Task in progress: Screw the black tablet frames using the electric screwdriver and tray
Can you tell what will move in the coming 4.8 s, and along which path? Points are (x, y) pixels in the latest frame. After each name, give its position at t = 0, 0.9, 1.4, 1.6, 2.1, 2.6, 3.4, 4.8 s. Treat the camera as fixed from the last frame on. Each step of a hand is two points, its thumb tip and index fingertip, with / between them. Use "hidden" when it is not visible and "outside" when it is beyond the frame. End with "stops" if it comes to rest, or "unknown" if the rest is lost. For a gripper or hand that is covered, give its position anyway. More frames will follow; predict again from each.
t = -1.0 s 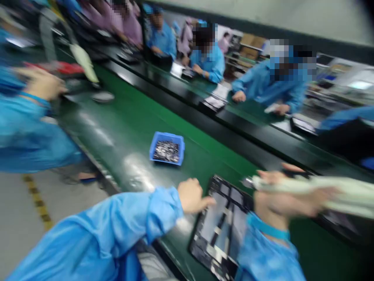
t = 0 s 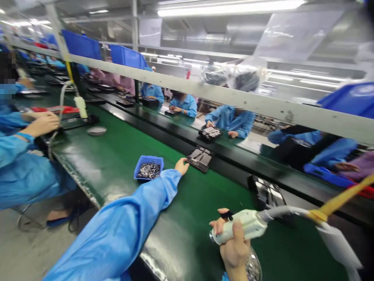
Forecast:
white electric screwdriver: (241, 226) (234, 219) (234, 218) (228, 217) (228, 220) (226, 220) (223, 220) (218, 214)
black tablet frame: (200, 158) (191, 148) stops
left hand: (195, 162)/(193, 160) (211, 198)/(207, 202) (204, 202)/(201, 206) (205, 204)/(201, 208) (209, 213)/(209, 213) (210, 212)/(211, 214) (212, 213)/(217, 211) (225, 168)/(218, 170)
right hand: (234, 218)/(223, 211) (223, 214)/(214, 208) (223, 219)/(214, 206) (225, 222)/(207, 208) (208, 218)/(208, 218) unknown

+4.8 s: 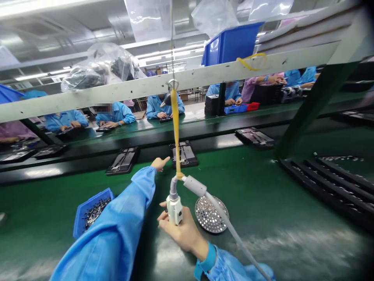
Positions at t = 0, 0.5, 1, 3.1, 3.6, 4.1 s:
white electric screwdriver: (174, 208) (181, 204) (227, 198) (154, 271) (184, 238) (219, 195)
black tablet frame: (184, 154) (177, 176) (168, 204) (176, 233) stops
right hand: (161, 224)/(161, 216) (166, 215)/(169, 212) (208, 198)/(207, 198) outside/(152, 276) (186, 239)/(176, 231) (206, 197)/(205, 197)

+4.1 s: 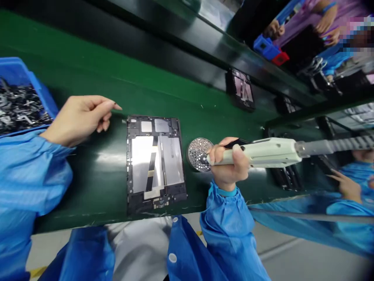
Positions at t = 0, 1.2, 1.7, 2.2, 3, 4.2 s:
white electric screwdriver: (260, 153) hidden hidden (182, 152) (135, 66) (171, 65)
black tablet frame: (155, 164) (155, 164) (155, 164) (155, 164) (155, 164) (151, 171)
small metal bracket: (121, 112) (128, 115) (123, 114) (132, 121) (135, 120) hidden
left hand: (113, 107)/(119, 113) (129, 111)/(122, 111) (120, 114)/(118, 115) (129, 120)/(127, 122) (132, 117)/(132, 121) (132, 141)/(120, 151)

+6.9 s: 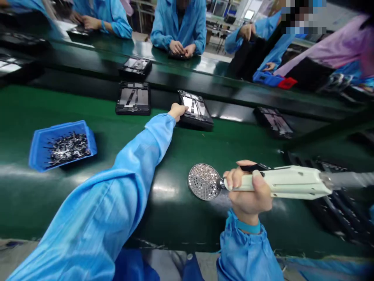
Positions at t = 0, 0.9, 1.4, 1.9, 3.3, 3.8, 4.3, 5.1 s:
white electric screwdriver: (278, 183) (179, 227) (160, 244) (161, 258) (233, 181) (210, 182) (135, 128) (125, 126)
small metal bracket: hidden hidden hidden hidden (130, 144) (143, 153) stops
right hand: (256, 175)/(240, 166) (175, 230)/(161, 210) (158, 253)/(150, 229) (160, 264)/(152, 242) (219, 183)/(211, 177) (212, 180)/(197, 168) (124, 129)/(129, 133) (115, 130)/(118, 137)

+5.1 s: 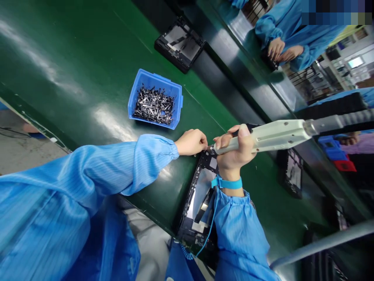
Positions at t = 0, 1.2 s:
black tablet frame: (202, 203) (252, 111)
left hand: (204, 147)/(205, 151) (254, 94)/(244, 94)

